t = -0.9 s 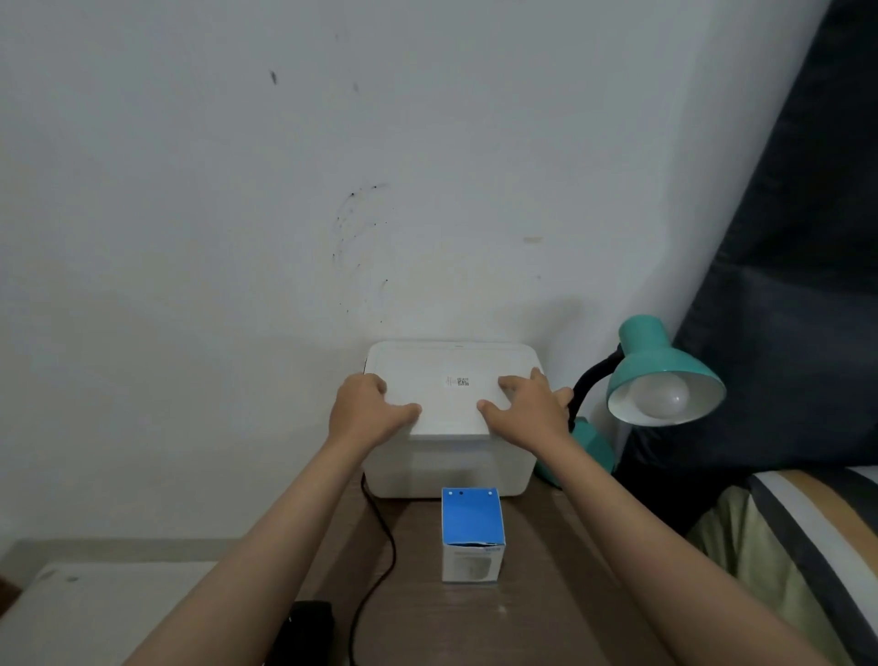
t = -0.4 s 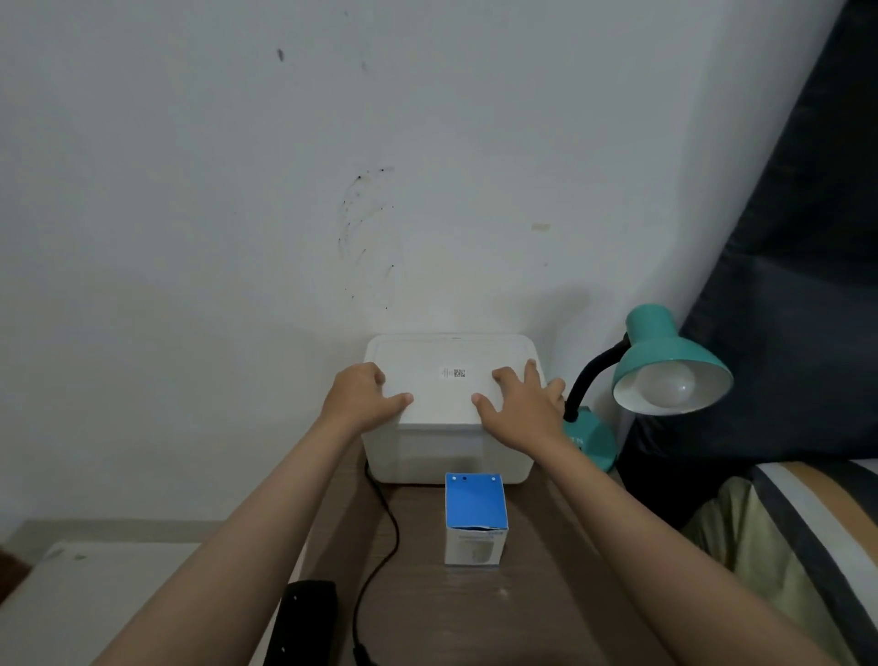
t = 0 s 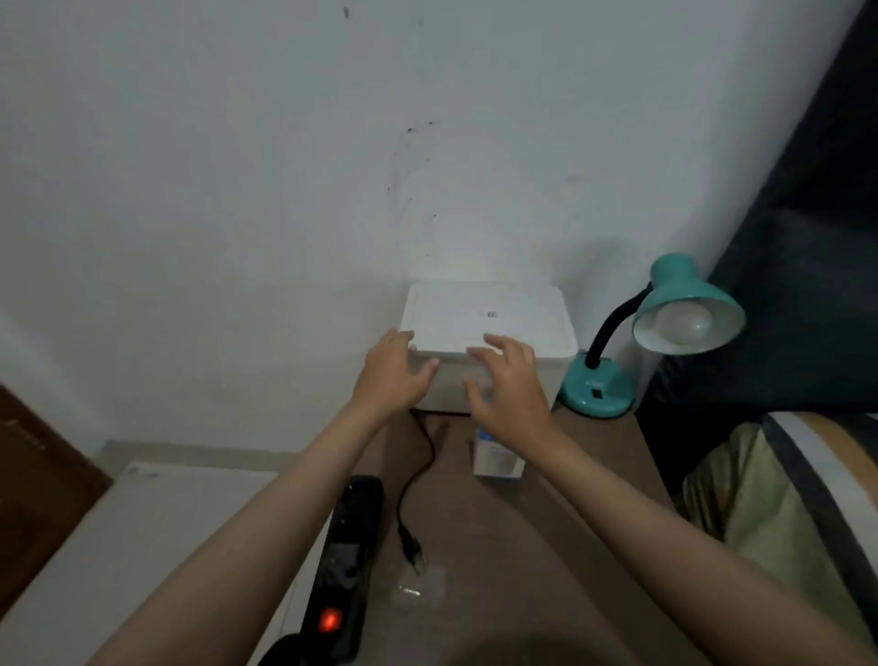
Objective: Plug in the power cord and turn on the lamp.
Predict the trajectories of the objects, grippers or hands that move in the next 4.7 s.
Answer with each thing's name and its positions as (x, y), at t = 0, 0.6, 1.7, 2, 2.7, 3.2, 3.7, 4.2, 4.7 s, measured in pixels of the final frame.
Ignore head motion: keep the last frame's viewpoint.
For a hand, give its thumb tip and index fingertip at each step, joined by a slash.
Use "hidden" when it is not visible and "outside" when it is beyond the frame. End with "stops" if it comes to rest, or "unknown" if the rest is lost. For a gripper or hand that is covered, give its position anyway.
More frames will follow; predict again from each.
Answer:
black power plug with cord: (410, 548) (412, 524) (352, 490) stops
left hand: (435, 357)/(410, 332) (366, 568)/(334, 525) (364, 576)/(334, 537) (363, 579)/(335, 538) (368, 575)/(341, 536) (607, 497)/(590, 470) (595, 430)/(579, 394) (591, 438)/(576, 395) (594, 430)/(577, 393)
right hand: (464, 375)/(470, 352) (398, 539)/(393, 521) (343, 501)/(350, 479) (351, 503)/(356, 486) (398, 513)/(398, 497) (626, 455)/(625, 447) (605, 412)/(601, 394) (595, 411)/(590, 401) (602, 408)/(595, 392)

